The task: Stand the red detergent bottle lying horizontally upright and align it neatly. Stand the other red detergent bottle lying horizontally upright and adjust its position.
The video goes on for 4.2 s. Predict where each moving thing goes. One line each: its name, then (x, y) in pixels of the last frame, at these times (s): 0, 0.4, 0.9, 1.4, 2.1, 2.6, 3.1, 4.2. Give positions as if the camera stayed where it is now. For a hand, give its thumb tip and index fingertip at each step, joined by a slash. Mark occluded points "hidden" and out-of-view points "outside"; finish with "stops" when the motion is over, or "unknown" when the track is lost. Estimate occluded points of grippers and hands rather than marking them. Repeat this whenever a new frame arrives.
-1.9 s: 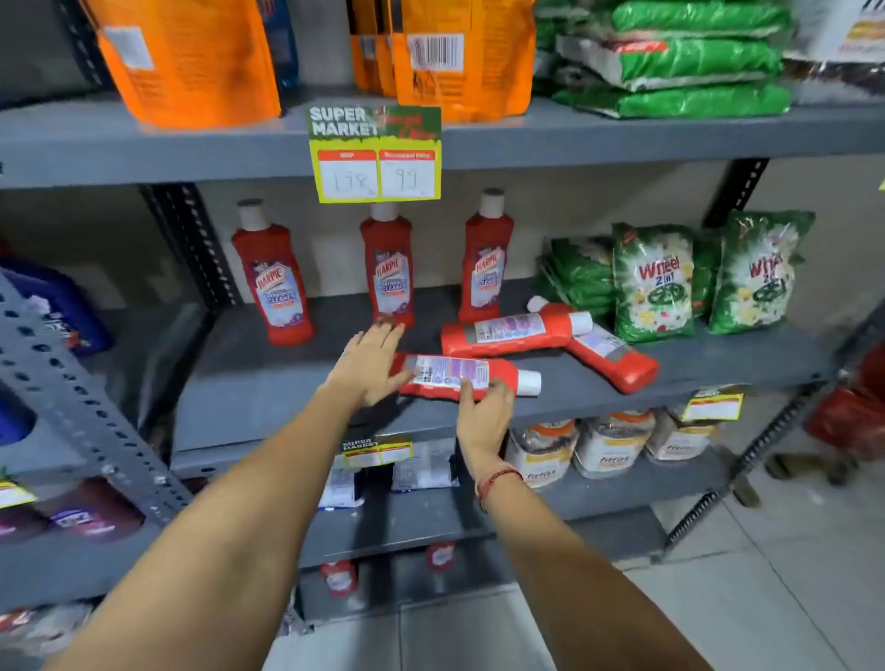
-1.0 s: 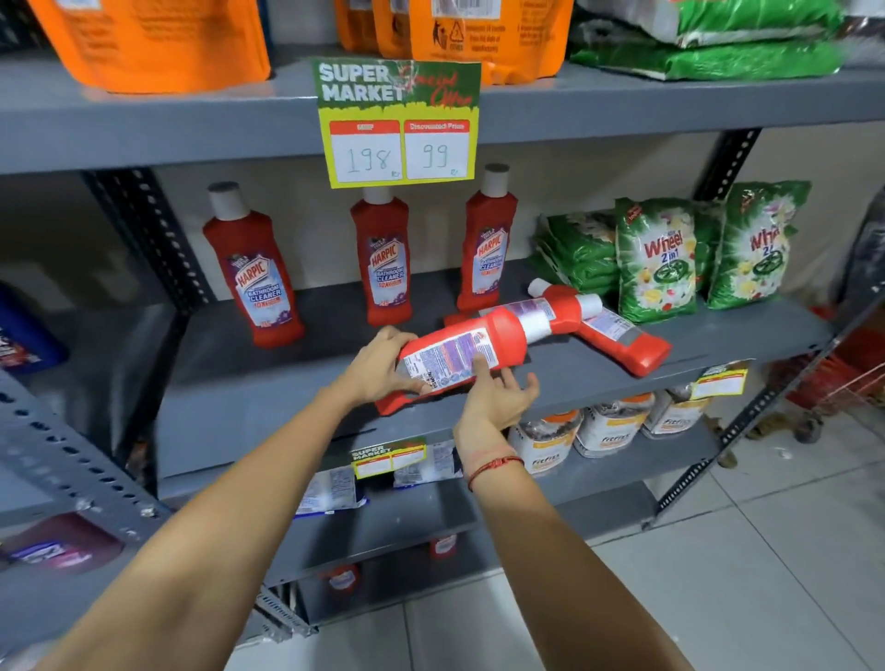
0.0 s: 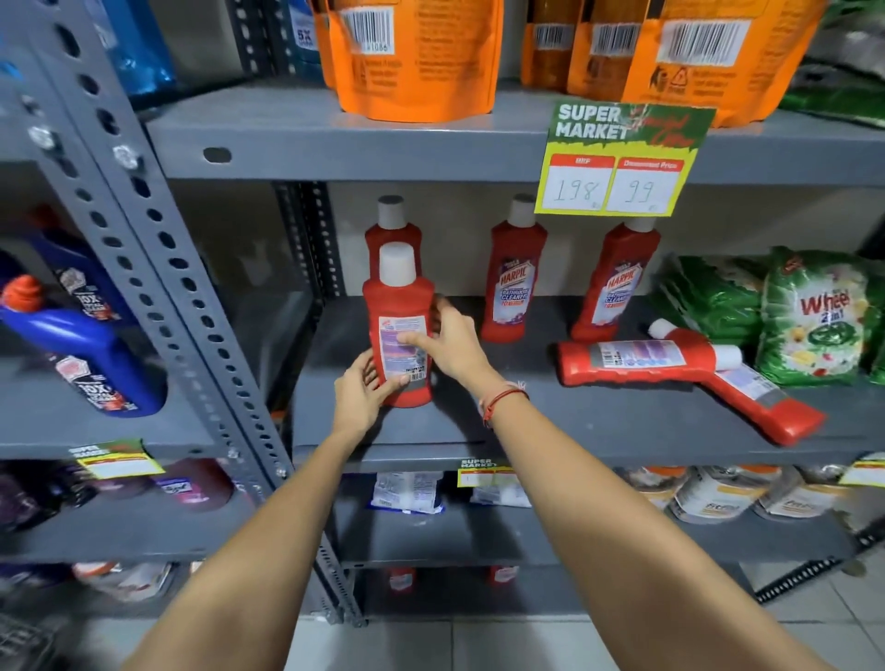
red detergent bottle with white cap: (644, 360) (644, 360) (644, 360) (644, 360) (644, 360) (649, 353) (550, 313) (527, 319)
left hand: (404, 379)/(385, 352) (435, 385)/(394, 367) (411, 382)/(396, 356) (388, 383)/(387, 360) (548, 359)/(538, 349) (596, 364)/(591, 339) (553, 369)/(524, 335) (537, 374)/(517, 364)
right hand: (399, 336)/(418, 307) (388, 333)/(424, 311) (394, 356)/(404, 312) (386, 351)/(414, 327) (640, 360)/(649, 379) (651, 348)/(654, 356) (554, 320)/(554, 292) (535, 335)/(551, 303)

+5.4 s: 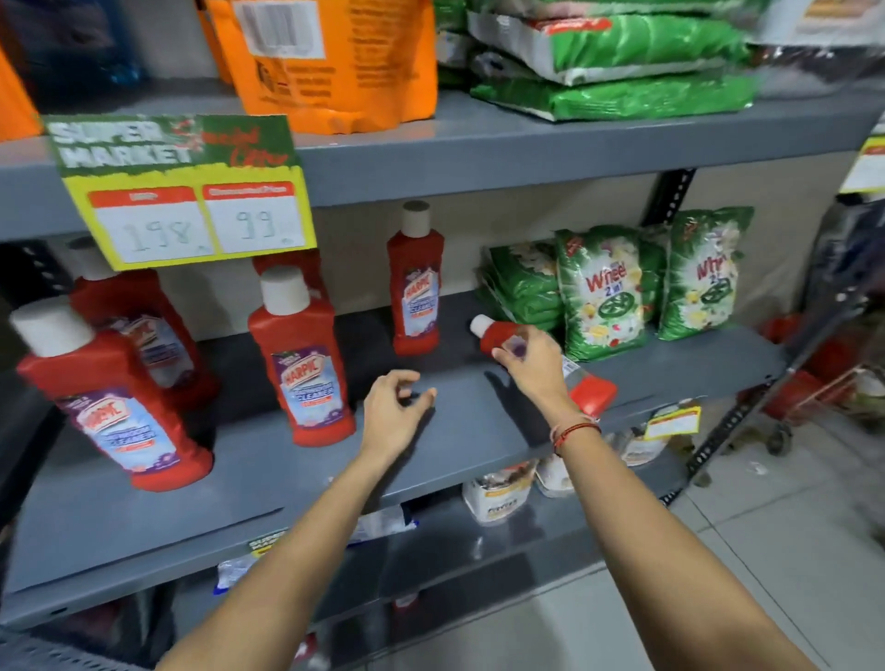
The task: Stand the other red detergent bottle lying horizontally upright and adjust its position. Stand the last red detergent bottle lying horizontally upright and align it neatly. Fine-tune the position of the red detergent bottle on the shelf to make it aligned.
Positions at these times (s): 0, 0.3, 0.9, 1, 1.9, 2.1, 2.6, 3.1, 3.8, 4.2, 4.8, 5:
red detergent bottle with white cap: (548, 367) (539, 361) (499, 329) (488, 323) (456, 334) (454, 337) (440, 337) (439, 337) (466, 371) stops
left hand: (433, 391)/(420, 380) (489, 359)/(475, 354) (502, 323)/(478, 308) (493, 323)/(466, 299) (440, 414)/(432, 389) (460, 415)/(435, 380) (445, 401)/(433, 374) (438, 401)/(428, 372) (461, 444)/(453, 410) (351, 443)/(348, 433) (303, 416)/(298, 402) (303, 432)/(295, 412)
right hand: (493, 355)/(514, 340) (521, 387)/(566, 358) (476, 373)/(513, 334) (462, 369)/(499, 327) (438, 371)/(473, 358) (446, 347)/(462, 371) (449, 373)/(464, 343) (446, 384)/(449, 363) (472, 423)/(476, 396) (473, 449)/(480, 438) (321, 415)/(333, 392) (321, 431)/(331, 405)

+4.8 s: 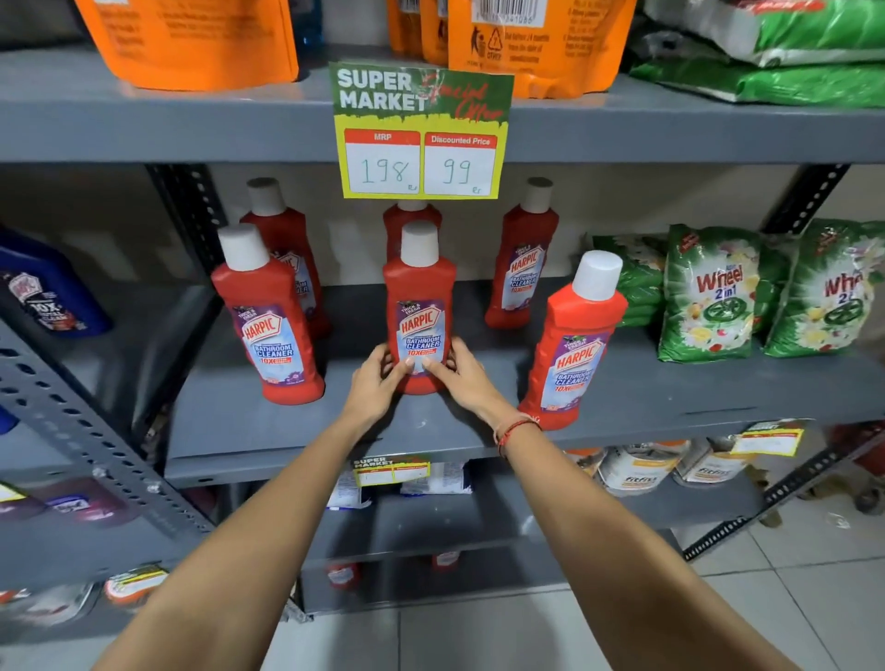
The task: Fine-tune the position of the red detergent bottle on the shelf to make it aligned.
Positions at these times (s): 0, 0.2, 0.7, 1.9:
red detergent bottle with white cap: (419, 314) (422, 326) (427, 348) (442, 348)
left hand: (411, 362)/(405, 349) (411, 374)/(404, 357) (413, 400)/(405, 379) (272, 385)/(267, 364)
right hand: (425, 364)/(435, 347) (425, 377)/(434, 357) (430, 399)/(438, 372) (290, 379)/(309, 348)

